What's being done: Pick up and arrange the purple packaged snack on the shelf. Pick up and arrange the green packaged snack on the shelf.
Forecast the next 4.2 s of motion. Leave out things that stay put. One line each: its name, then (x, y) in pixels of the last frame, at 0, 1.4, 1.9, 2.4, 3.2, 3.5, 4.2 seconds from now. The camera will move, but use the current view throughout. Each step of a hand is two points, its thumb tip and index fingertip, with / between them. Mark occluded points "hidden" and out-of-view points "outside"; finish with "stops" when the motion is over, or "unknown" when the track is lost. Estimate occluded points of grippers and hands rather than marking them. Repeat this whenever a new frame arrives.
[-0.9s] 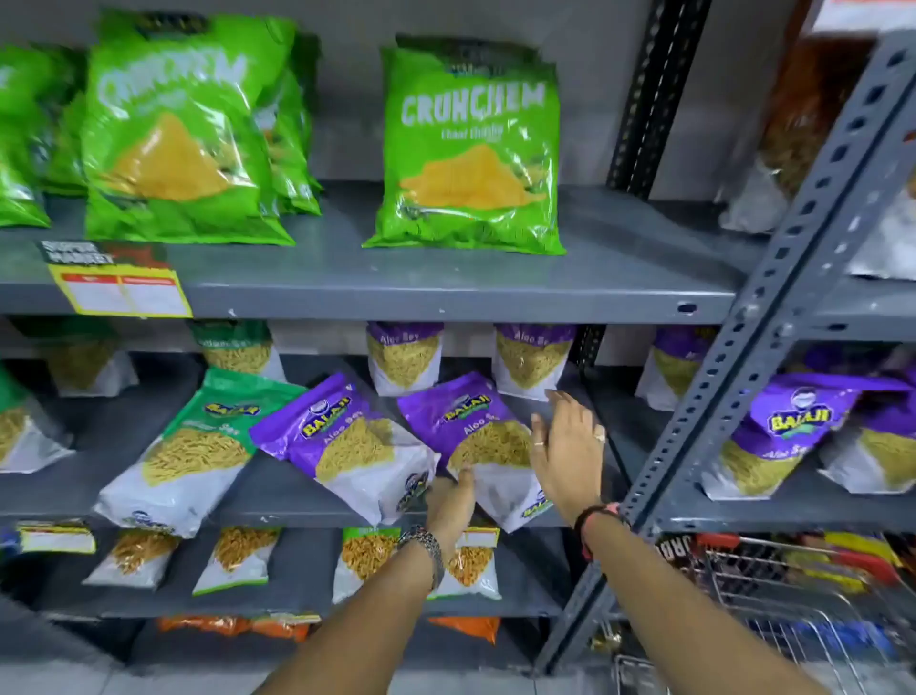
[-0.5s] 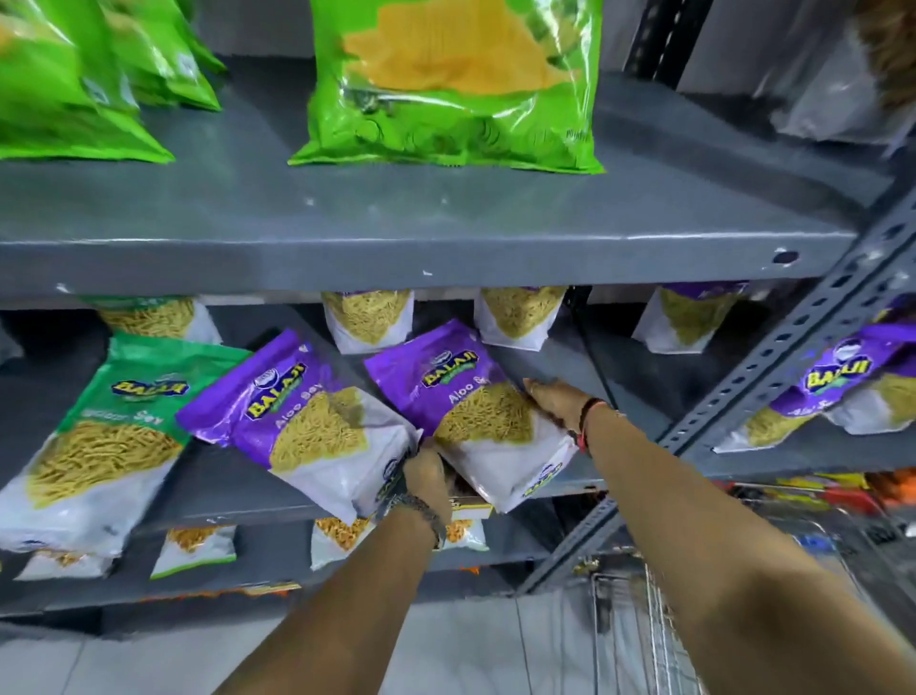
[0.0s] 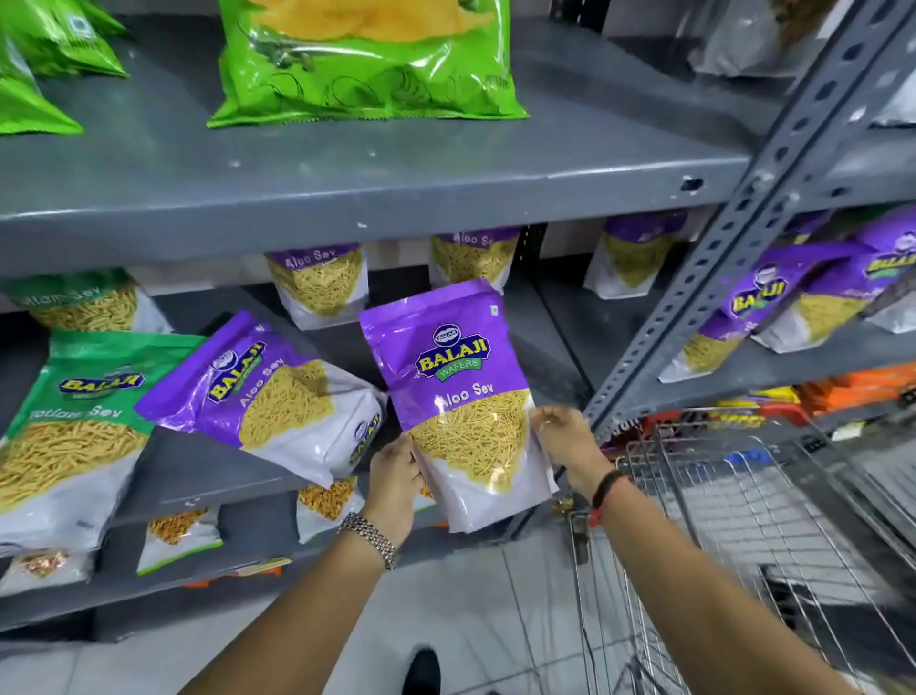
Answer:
purple Balaji Aloo Sev packet: (458, 404) (511, 306) stops
purple Balaji Aloo Sev packet: (269, 401) (269, 401) (270, 401) (274, 407) (314, 441) (349, 416) (301, 335)
left hand: (413, 436)/(426, 439) (434, 313)/(440, 313) (196, 439)/(201, 426) (234, 445)/(252, 447) (235, 484)/(242, 467) (284, 446)/(285, 437) (235, 375)/(223, 356)
right hand: (540, 432)/(524, 433) (555, 357)/(550, 355) (361, 365)/(363, 383) (317, 370)/(337, 391) (405, 447)/(404, 461) (425, 428)/(423, 441) (386, 383)/(381, 388)

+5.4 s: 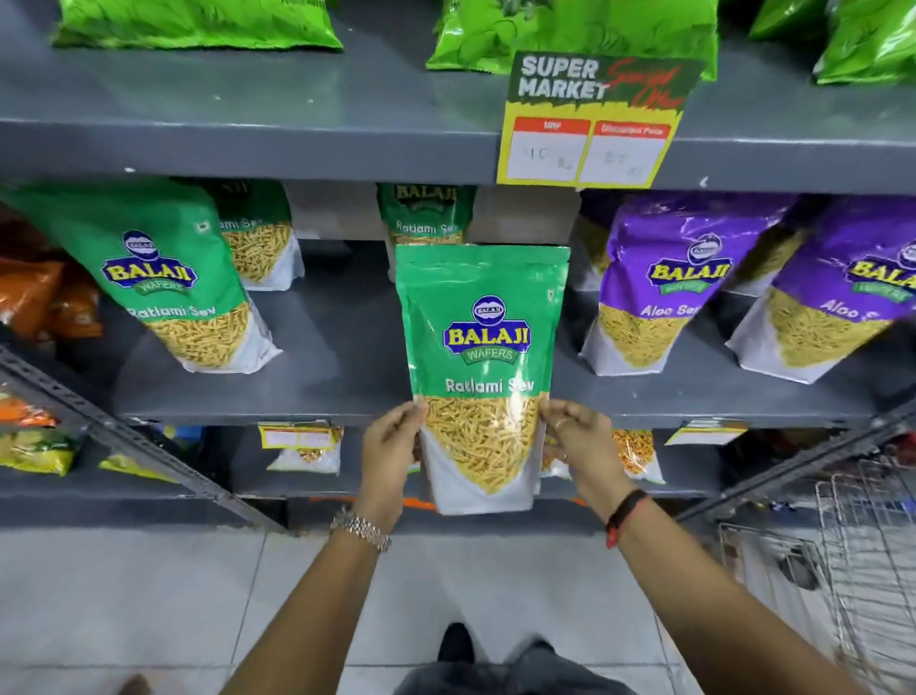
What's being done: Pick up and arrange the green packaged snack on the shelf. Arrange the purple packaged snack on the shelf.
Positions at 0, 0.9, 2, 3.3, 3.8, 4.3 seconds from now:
green Balaji Ratlami Sev packet: (482, 378) (465, 293) (417, 290) stops
left hand: (426, 405)/(434, 409) (414, 313)/(417, 319) (402, 381)/(395, 373) (602, 350)/(607, 346) (774, 347)/(732, 319) (772, 354)/(764, 342)
right hand: (545, 412)/(532, 411) (525, 338)/(516, 326) (534, 379)/(530, 363) (703, 375)/(716, 357) (855, 342)/(843, 347) (859, 317)/(831, 326)

